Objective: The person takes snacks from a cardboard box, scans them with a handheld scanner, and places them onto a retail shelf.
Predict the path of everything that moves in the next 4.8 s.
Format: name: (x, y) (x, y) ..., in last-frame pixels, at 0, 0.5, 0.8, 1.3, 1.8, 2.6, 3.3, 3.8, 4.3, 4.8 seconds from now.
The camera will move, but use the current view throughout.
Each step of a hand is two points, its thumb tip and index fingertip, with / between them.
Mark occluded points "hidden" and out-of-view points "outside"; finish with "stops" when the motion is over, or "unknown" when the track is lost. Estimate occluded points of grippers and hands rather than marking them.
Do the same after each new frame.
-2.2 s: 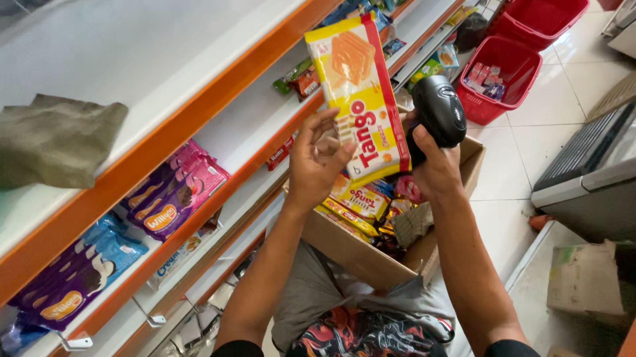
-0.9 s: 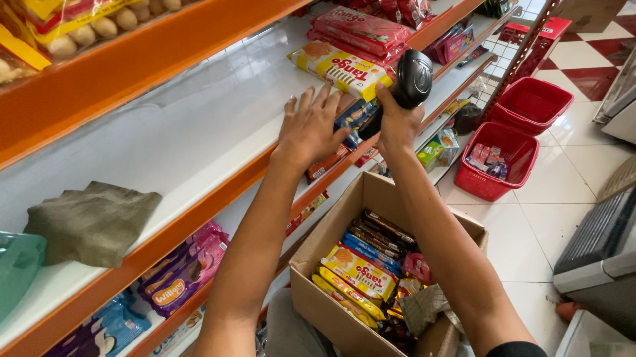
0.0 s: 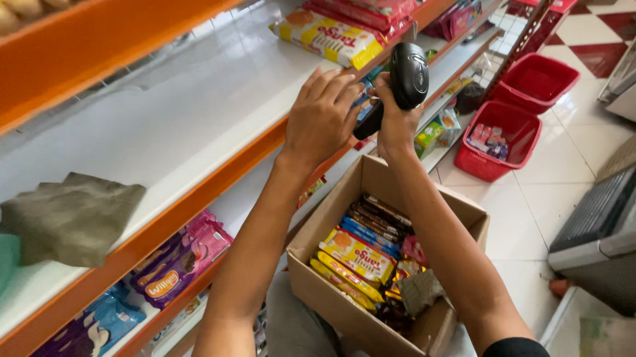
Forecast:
black handheld barcode scanner: (405, 81) (384, 177) (380, 210) (364, 224) (362, 217) (405, 194) (398, 207) (400, 206) (395, 206) (401, 206)
yellow Tango cheese wafer pack: (358, 257) (358, 257) (361, 237) (356, 235) (355, 233) (360, 193) (349, 215) (347, 220) (349, 221) (346, 213)
left hand: (357, 113)/(358, 78) (357, 195)/(355, 195) (352, 235)/(350, 228) (351, 244)/(348, 236) (346, 240)/(337, 240) (364, 213)/(366, 201) (365, 233)/(354, 214) (360, 224)/(354, 215) (365, 229)/(360, 220) (348, 215)/(346, 216)
right hand: (379, 84)/(389, 73) (377, 195)/(381, 183) (386, 229)/(392, 217) (370, 245)/(372, 240) (366, 242)/(367, 227) (384, 206)/(390, 200) (372, 223)/(379, 217) (374, 222)/(378, 217) (371, 224)/(377, 215) (379, 216)/(391, 212)

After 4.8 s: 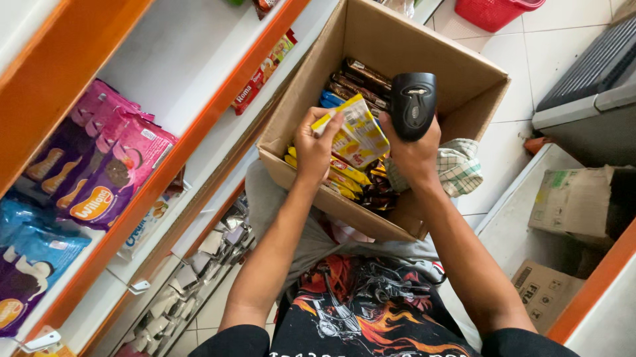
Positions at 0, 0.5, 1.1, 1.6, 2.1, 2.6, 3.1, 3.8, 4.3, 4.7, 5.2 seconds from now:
black handheld barcode scanner: (412, 105) (377, 150) (358, 165) (413, 106) (444, 88) (492, 39) outside outside outside outside (364, 66)
yellow Tango cheese wafer pack: (353, 131) (348, 105) (352, 109) (349, 122) (361, 86) outside outside outside outside hidden hidden
left hand: (341, 115)/(339, 116) (305, 112)/(308, 113) (302, 121)/(301, 129) (363, 173)/(347, 168) (350, 156)/(313, 91) (386, 52)/outside outside outside outside (384, 2)/outside (337, 119)/(333, 115)
right hand: (382, 117)/(398, 113) (356, 164)/(356, 153) (335, 180)/(334, 177) (406, 115)/(391, 105) (400, 131)/(408, 90) (437, 59)/(466, 18) outside outside outside outside (356, 90)/(366, 70)

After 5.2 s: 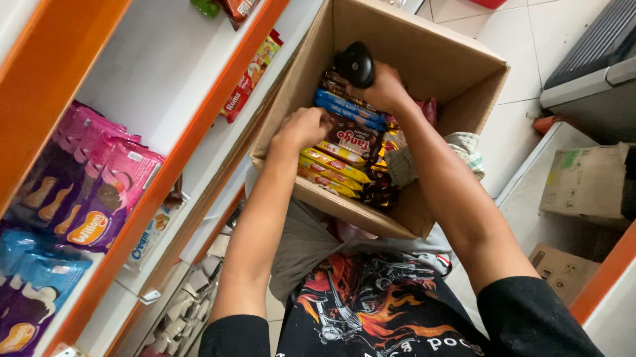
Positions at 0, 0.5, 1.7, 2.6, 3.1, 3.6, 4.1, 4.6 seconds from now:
black handheld barcode scanner: (356, 65) (330, 120) (368, 65) (376, 59) (361, 64) (400, 60) (358, 148) (370, 148)
yellow Tango cheese wafer pack: (340, 152) (340, 148) (326, 123) (322, 158) (320, 149) (313, 112) (318, 127) (311, 150)
left hand: (331, 124)/(326, 119) (313, 128)/(312, 125) (334, 97)/(340, 77) (339, 105)/(327, 81) (333, 96)/(332, 91) (294, 91)/(291, 96) (283, 113)/(280, 115) (287, 120)/(282, 119)
right hand: (349, 92)/(358, 70) (338, 148)/(332, 122) (349, 103)/(349, 86) (346, 100)/(355, 77) (339, 100)/(346, 76) (366, 82)/(370, 73) (336, 172)/(336, 159) (346, 169)/(343, 155)

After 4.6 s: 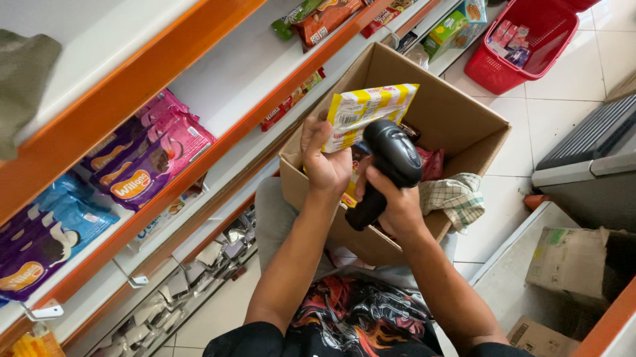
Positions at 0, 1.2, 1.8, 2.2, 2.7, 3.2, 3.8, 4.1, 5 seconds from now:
black handheld barcode scanner: (390, 159) (520, 50) outside outside outside (465, 19) (349, 135) (345, 142) (399, 92)
yellow Tango cheese wafer pack: (370, 114) outside outside outside outside hidden hidden hidden hidden
yellow Nabati wafer pack: (356, 194) (356, 194) (356, 194) (356, 194) (356, 194) (356, 194) (355, 173) (362, 177) (353, 122)
left hand: (324, 126)/(320, 125) (407, 59)/(403, 5) outside outside outside (398, 49)/(400, 39) (337, 161)/(327, 150) (342, 160)/(334, 144) (346, 134)/(345, 115)
right hand: (367, 172)/(365, 162) (473, 67)/(492, 29) outside outside outside (428, 23)/(435, 20) (347, 156)/(352, 140) (350, 169)/(349, 145) (369, 119)/(378, 101)

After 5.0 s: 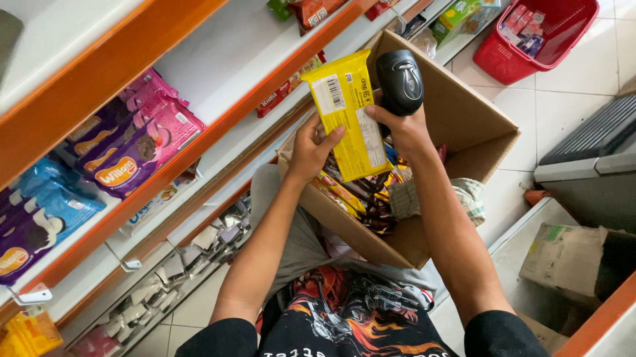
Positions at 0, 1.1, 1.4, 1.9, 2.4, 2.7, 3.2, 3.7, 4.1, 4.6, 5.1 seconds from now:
black handheld barcode scanner: (399, 82) (406, 82) (364, 149) (344, 164) (419, 116) (441, 114) (441, 67) outside outside outside (400, 31)
yellow Nabati wafer pack: (349, 116) (337, 117) (334, 96) (338, 95) (346, 113) (361, 89) (327, 24) outside outside outside hidden
left hand: (342, 128)/(341, 107) (297, 121)/(317, 105) (281, 124)/(303, 98) (282, 128)/(306, 107) (365, 192)/(377, 173) (359, 183)/(356, 157) (344, 130)/(322, 51) (367, 1)/outside outside outside (347, 100)/(340, 91)
right hand: (367, 111)/(377, 92) (375, 100)/(395, 83) (342, 172)/(347, 157) (321, 186)/(327, 178) (402, 134)/(398, 110) (394, 145)/(409, 102) (388, 99)/(407, 54) outside outside outside (370, 44)/(374, 37)

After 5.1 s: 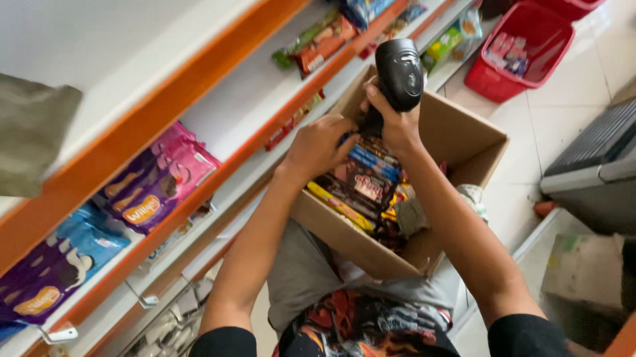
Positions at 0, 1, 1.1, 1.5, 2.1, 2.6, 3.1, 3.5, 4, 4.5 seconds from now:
black handheld barcode scanner: (399, 77) (358, 172) (357, 171) (370, 156) (424, 116) (495, 161) (482, 181) (439, 125) (437, 145) (392, 173)
brown Tango chocolate wafer pack: (361, 184) (358, 188) (360, 188) (374, 182) (380, 153) (409, 159) (397, 159) (379, 168) (360, 158) (358, 163)
checkered cloth: (432, 211) (432, 211) (432, 211) (432, 211) (432, 211) (432, 211) (451, 196) (405, 158) (402, 175) (374, 194)
left hand: (357, 136)/(350, 128) (349, 184)/(345, 163) (350, 183)/(346, 163) (356, 185)/(351, 149) (341, 158)/(343, 150) (399, 181)/(398, 164) (390, 187)/(387, 162) (370, 188)/(365, 166) (344, 171)/(335, 144) (335, 165)/(366, 156)
right hand: (374, 89)/(377, 83) (364, 198)/(368, 169) (362, 199)/(367, 169) (373, 189)/(384, 173) (437, 132)/(405, 124) (463, 177)/(478, 170) (447, 199)/(464, 186) (399, 147)/(408, 141) (402, 167)/(412, 153) (369, 193)/(377, 176)

